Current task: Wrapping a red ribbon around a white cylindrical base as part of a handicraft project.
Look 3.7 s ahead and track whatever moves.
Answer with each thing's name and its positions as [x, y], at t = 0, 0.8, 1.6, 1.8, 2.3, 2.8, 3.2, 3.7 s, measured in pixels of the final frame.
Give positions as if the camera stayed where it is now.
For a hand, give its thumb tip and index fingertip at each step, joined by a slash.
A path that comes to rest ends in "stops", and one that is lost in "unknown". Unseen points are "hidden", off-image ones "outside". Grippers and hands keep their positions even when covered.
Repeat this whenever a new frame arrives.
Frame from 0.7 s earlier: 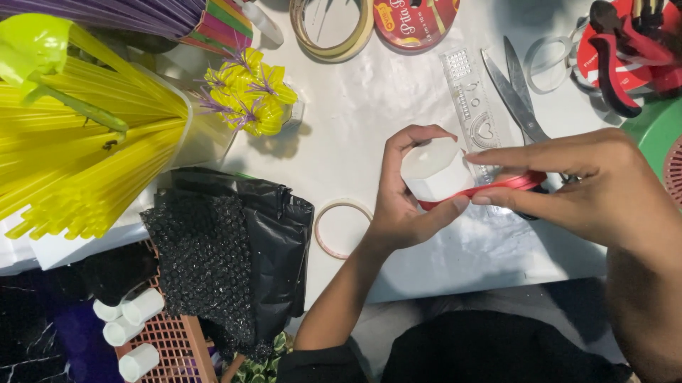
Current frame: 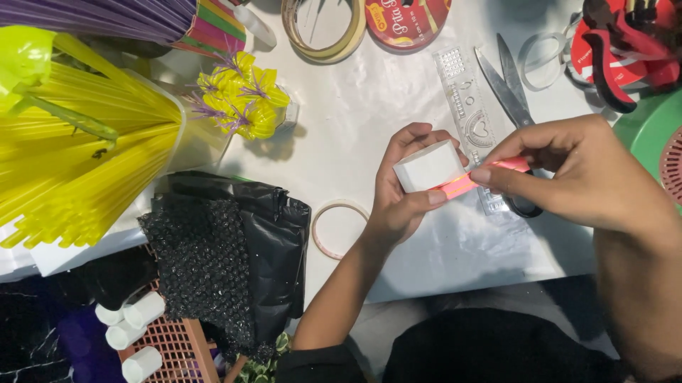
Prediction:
white cylindrical base: [429, 170] [430, 173] [422, 174] [421, 175] [421, 177] [422, 176] [419, 178] [419, 181]
red ribbon strip: [469, 182] [470, 187] [457, 188] [452, 191] [450, 192] [451, 193] [458, 189] [466, 192]
left hand: [440, 194]/[429, 130] [446, 198]/[431, 132] [438, 198]/[425, 133] [441, 203]/[423, 133] [444, 212]/[423, 131] [449, 211]/[422, 132] stops
right hand: [478, 179]/[478, 175] [482, 181]/[486, 180] [460, 187]/[464, 183] [457, 188]/[461, 185] [457, 189]/[462, 185] [458, 190]/[462, 188] [452, 194]/[459, 195] [456, 204]/[461, 194]

